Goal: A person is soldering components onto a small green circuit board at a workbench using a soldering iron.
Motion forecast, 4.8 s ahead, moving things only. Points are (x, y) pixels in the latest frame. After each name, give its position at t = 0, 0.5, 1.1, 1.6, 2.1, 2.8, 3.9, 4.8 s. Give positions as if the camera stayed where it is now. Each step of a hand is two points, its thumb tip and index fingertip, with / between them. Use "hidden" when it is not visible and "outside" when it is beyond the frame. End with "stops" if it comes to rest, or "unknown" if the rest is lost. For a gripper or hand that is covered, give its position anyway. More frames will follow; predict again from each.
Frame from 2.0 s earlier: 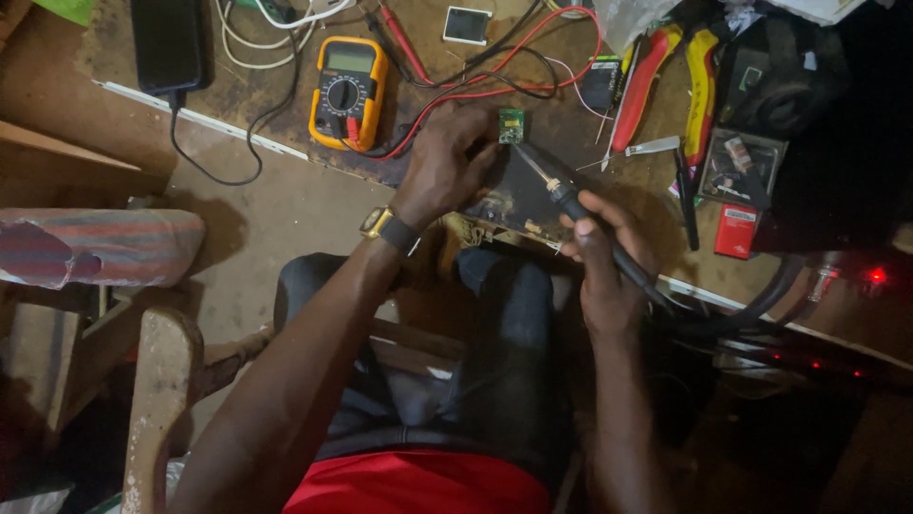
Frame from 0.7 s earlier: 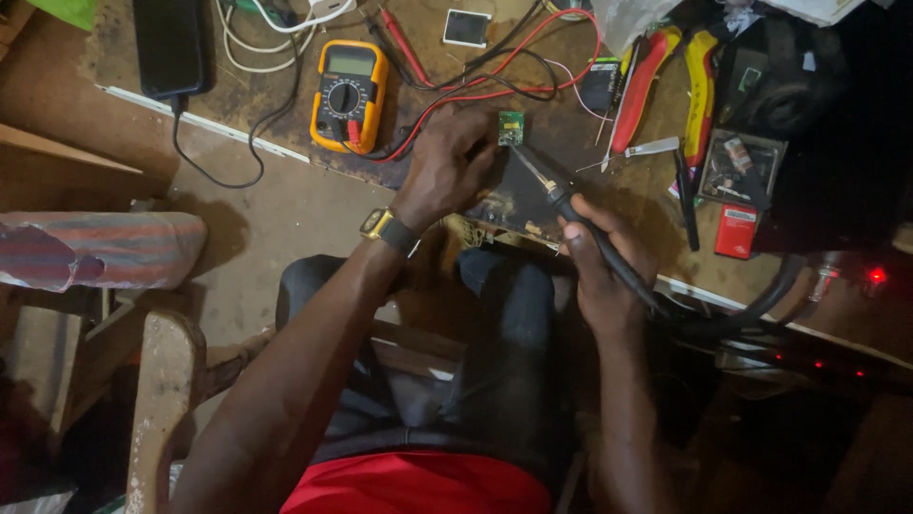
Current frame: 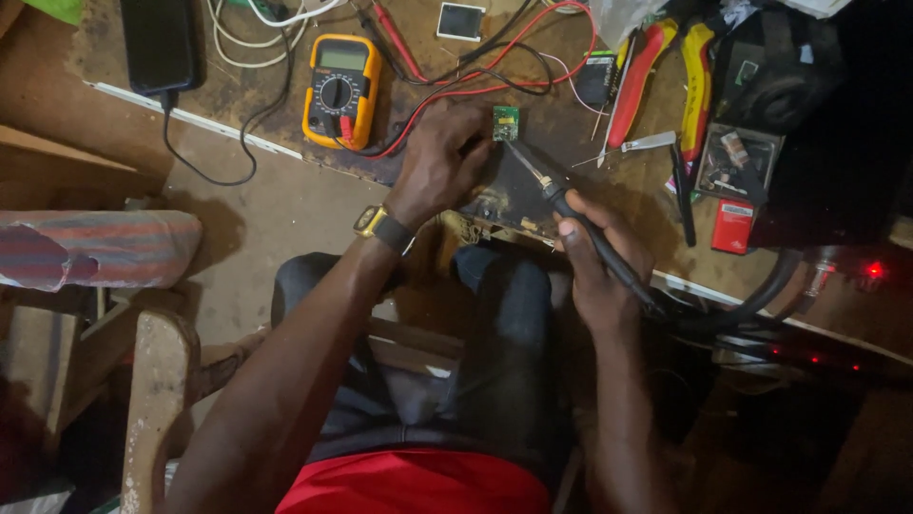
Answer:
soldering iron: (571, 210) (589, 202) (576, 207) (577, 206) (579, 203) (575, 204) (576, 203) (587, 206)
left hand: (498, 146)/(487, 146) (497, 144)/(486, 146) (495, 146)/(490, 139) (500, 146)/(498, 138) (500, 140)/(510, 132) stops
right hand: (567, 221)/(572, 195) (599, 216)/(601, 189) (584, 219)/(585, 194) (589, 219)/(589, 192) (592, 219)/(590, 192) (585, 219)/(585, 193) (586, 218)/(587, 191) (598, 219)/(597, 190)

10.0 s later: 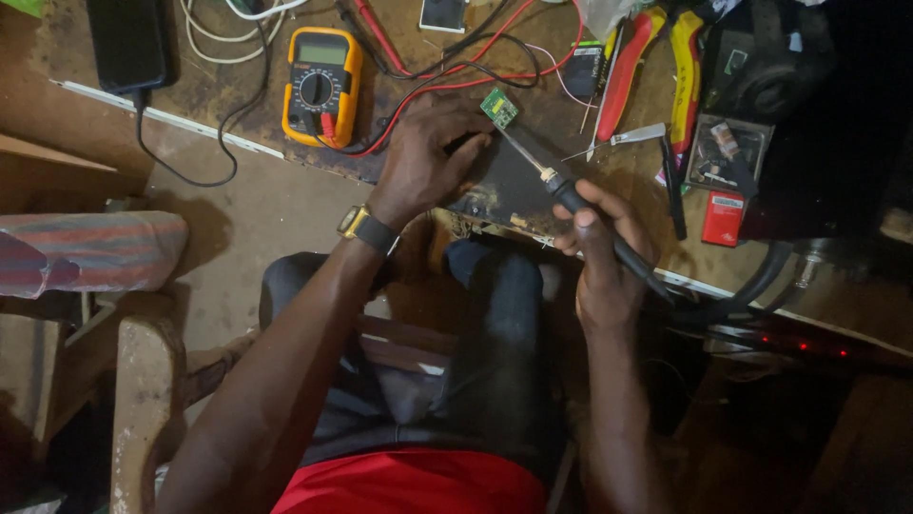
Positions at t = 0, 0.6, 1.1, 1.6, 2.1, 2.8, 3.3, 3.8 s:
soldering iron: (573, 201) (580, 199) (574, 205) (584, 202) (586, 207) (646, 249) outside hidden
small green circuit board: (499, 107) (489, 121) (491, 129) (485, 130) (487, 127) (492, 118) stops
left hand: (487, 135)/(494, 127) (481, 136)/(465, 140) (471, 138)/(490, 105) (465, 131)/(483, 108) (466, 133)/(481, 105) (498, 156)/(489, 93) (486, 140)/(491, 115) (482, 139)/(487, 111)
right hand: (587, 212)/(584, 184) (595, 208)/(590, 183) (584, 212)/(584, 188) (596, 210)/(596, 188) (601, 209)/(599, 196) (683, 250)/(667, 239) outside outside

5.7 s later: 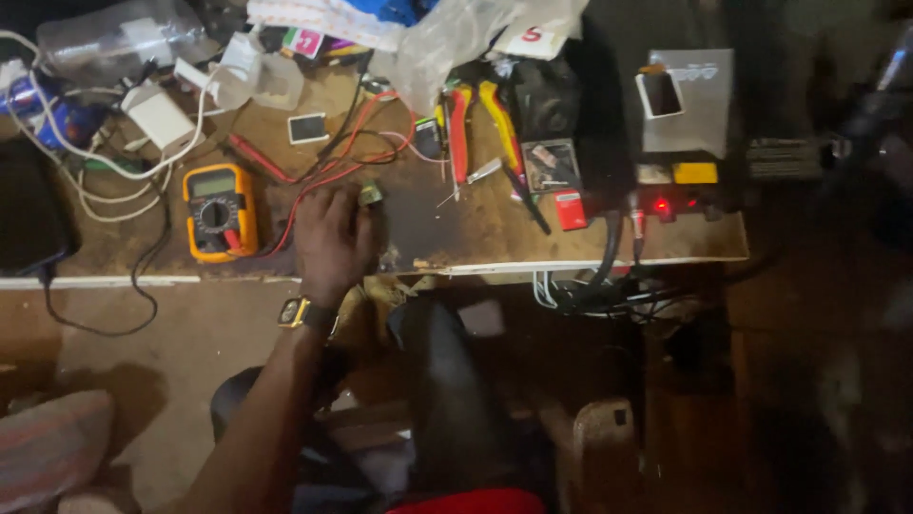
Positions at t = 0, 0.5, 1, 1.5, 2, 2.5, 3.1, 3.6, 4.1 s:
small green circuit board: (371, 193) (370, 191) (366, 196) (375, 175) stops
small LCD screen with orange ribbon cable: (659, 94) (659, 94) (659, 94) (691, 76) (408, 202) (410, 205) (403, 208) (406, 198) (398, 202)
left hand: (364, 210)/(359, 191) (363, 209)/(360, 194) (357, 210)/(355, 213) (364, 213)/(365, 191) (364, 219)/(355, 210) (367, 225)/(366, 213) (392, 231)/(362, 211) (386, 224)/(362, 216) (391, 228)/(366, 201)

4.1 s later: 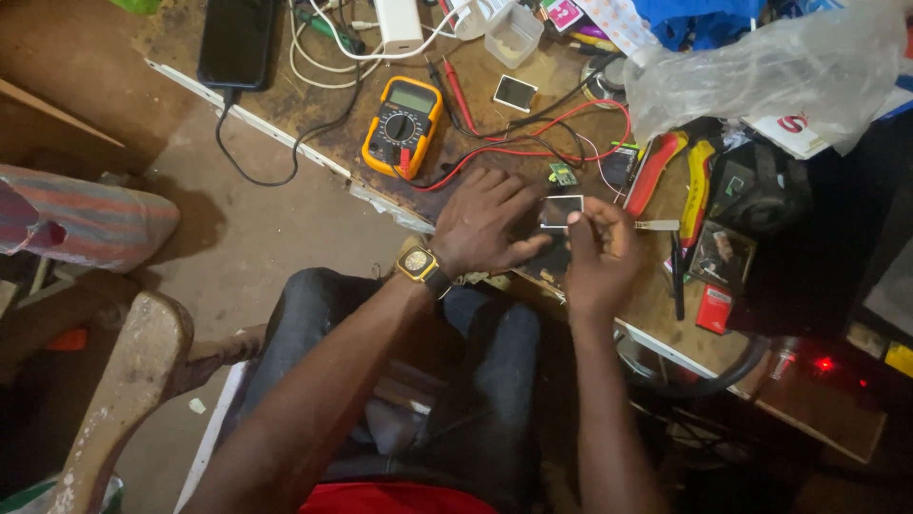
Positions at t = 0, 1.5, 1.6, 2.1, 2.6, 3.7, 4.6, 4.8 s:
small LCD screen with orange ribbon cable: (561, 211) (547, 206) (546, 203) (545, 201) (544, 199) (545, 202) (541, 205) (539, 207)
left hand: (552, 236)/(543, 197) (551, 223)/(545, 187) (548, 222)/(544, 186) (549, 220)/(545, 182) (550, 220)/(545, 177) (549, 223)/(539, 190) (558, 220)/(542, 195) (553, 220)/(544, 188)
right hand: (576, 217)/(589, 203) (569, 219)/(555, 214) (570, 220)/(555, 218) (573, 231)/(564, 225) (564, 215)/(557, 208) (569, 217)/(559, 211) (555, 217)/(543, 217) (556, 218)/(542, 219)

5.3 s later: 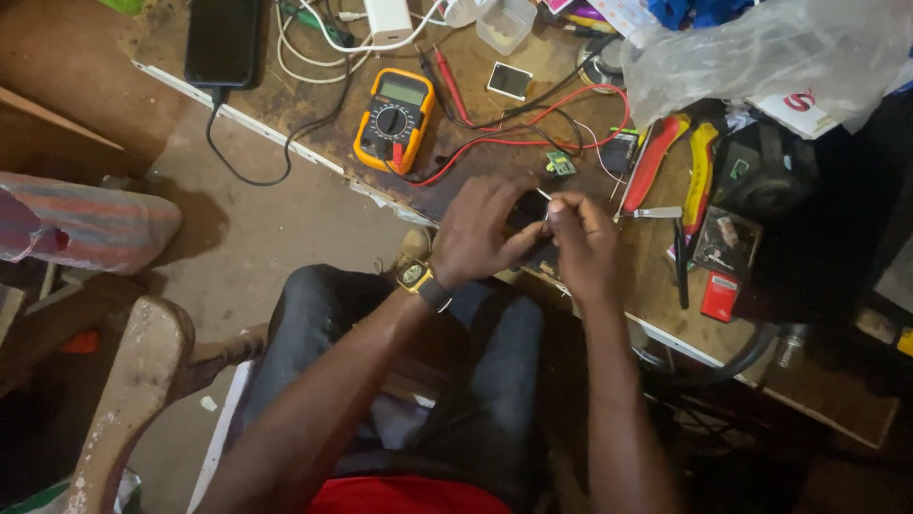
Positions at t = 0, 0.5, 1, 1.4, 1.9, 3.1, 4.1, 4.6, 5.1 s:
small LCD screen with orange ribbon cable: (535, 206) (538, 208) (544, 210) (544, 205) (549, 201) (544, 193) (540, 196) (544, 189) (553, 186)
left hand: (545, 225)/(536, 180) (546, 231)/(541, 188) (541, 223)/(544, 188) (530, 211)/(538, 185) (502, 190)/(517, 171) (546, 212)/(538, 172) (544, 210)/(536, 175) (540, 208)/(531, 175) (520, 197)/(520, 161)
right hand: (562, 206)/(549, 204) (561, 200)/(550, 203) (567, 200)/(552, 203) (572, 198)/(560, 188) (584, 194)/(567, 186) (550, 203)/(562, 201) (555, 202)/(550, 201) (554, 204)/(551, 204) (576, 195)/(573, 194)

